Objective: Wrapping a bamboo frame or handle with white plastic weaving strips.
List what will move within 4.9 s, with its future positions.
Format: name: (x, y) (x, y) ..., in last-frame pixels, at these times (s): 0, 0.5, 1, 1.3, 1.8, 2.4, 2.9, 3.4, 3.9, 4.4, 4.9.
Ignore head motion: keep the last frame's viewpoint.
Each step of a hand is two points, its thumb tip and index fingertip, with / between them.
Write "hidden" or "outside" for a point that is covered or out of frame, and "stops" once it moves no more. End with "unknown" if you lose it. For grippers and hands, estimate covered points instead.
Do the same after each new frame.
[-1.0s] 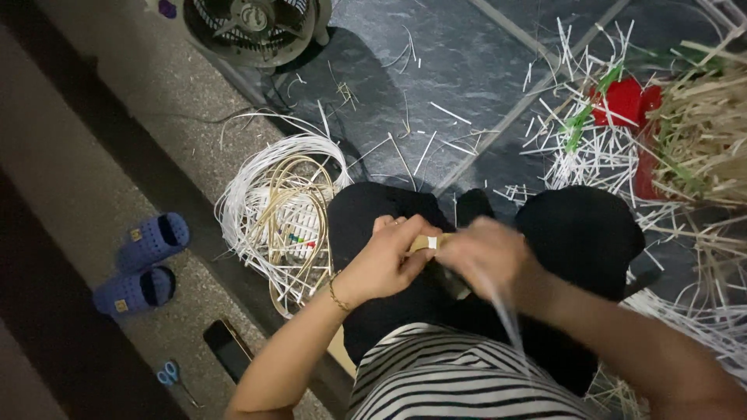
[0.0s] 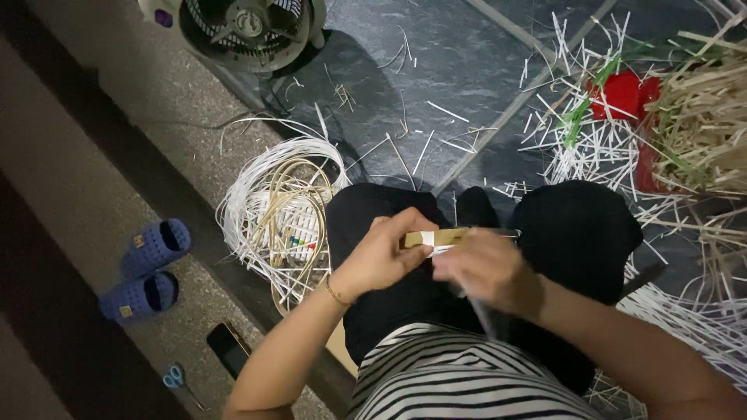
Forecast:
white plastic weaving strip: (481, 310) (420, 169) (443, 212) (462, 201) (459, 191) (455, 194) (452, 195) (464, 220) (476, 245) (488, 271) (480, 310)
knife with dark blade: (642, 279) (642, 279) (642, 279) (642, 279) (642, 279) (642, 279) (642, 279) (642, 279) (642, 279) (642, 279) (623, 316)
left hand: (429, 249)/(432, 233) (424, 251)/(435, 221) (416, 211)/(430, 213) (416, 212)/(435, 215) (427, 216)/(446, 214) (429, 216)/(447, 215) (434, 217)/(450, 215) (432, 223)/(447, 225) (445, 221)/(461, 221) (467, 225)/(483, 228) (482, 234)/(488, 225)
right hand: (438, 276)/(441, 268) (425, 207)/(445, 218) (458, 221)/(454, 221) (479, 219)/(469, 214) (455, 206)/(456, 197) (445, 211)/(451, 206) (447, 211)/(450, 206) (453, 260)/(443, 251) (462, 255)/(453, 243) (535, 309)/(528, 316) (590, 333)/(606, 330)

